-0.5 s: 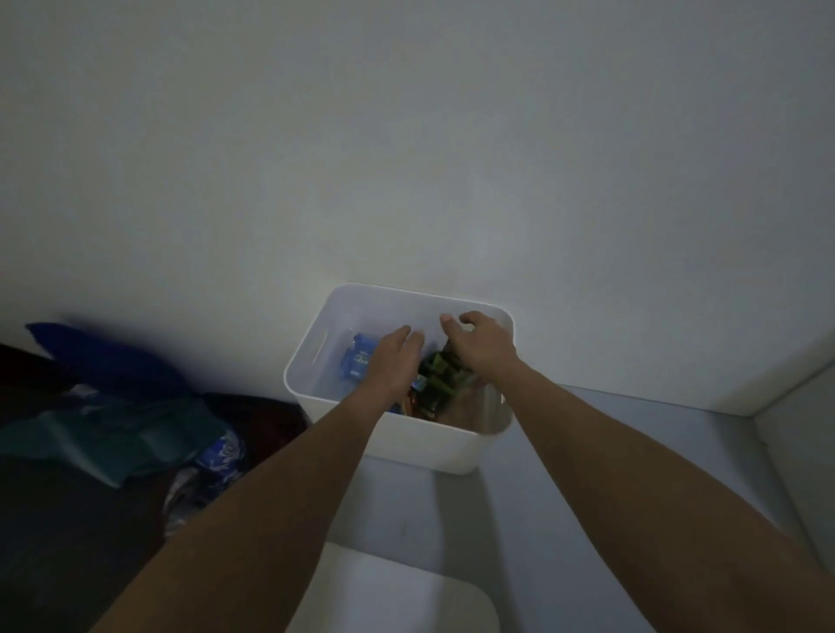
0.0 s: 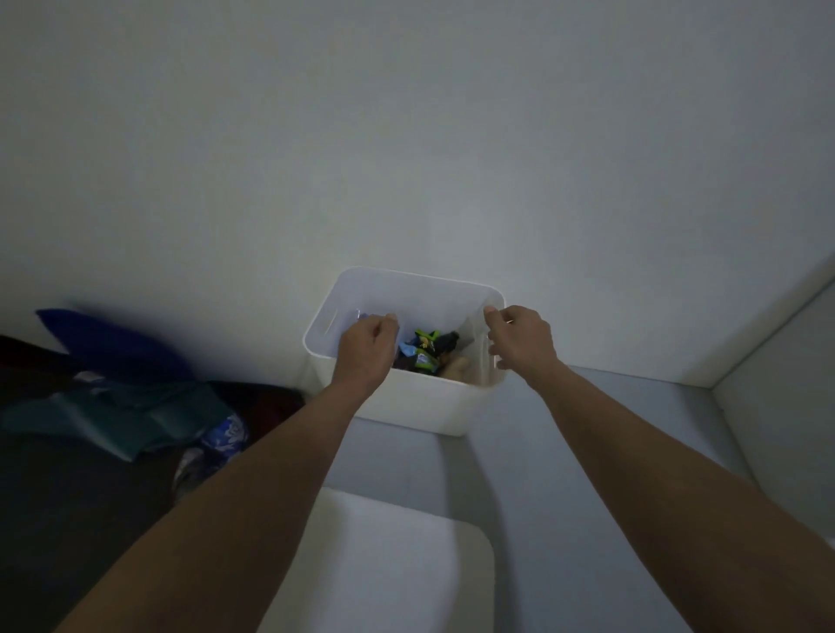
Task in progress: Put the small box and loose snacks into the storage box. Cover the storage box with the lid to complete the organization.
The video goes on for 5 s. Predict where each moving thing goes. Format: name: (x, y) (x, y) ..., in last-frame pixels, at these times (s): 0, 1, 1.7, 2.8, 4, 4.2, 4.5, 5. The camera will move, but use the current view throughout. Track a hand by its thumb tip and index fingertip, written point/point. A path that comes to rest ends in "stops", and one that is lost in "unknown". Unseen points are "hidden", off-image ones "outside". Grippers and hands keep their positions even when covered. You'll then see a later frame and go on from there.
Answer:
white plastic lid: (378, 574) (377, 574) (390, 427) (417, 334) (425, 347) (426, 351) (425, 355) (423, 361)
left hand: (388, 315)/(389, 343) (303, 608)/(270, 578) (255, 446)/(260, 445) (328, 308)/(336, 299) (373, 297)/(362, 276) (379, 290)/(363, 269) (379, 290)/(363, 268) (385, 296)/(362, 279)
right hand: (486, 306)/(488, 334) outside/(483, 591) (521, 469)/(531, 433) (501, 325)/(503, 312) (479, 331)/(490, 338) (479, 335)/(491, 350) (474, 335)/(493, 343) (472, 315)/(498, 300)

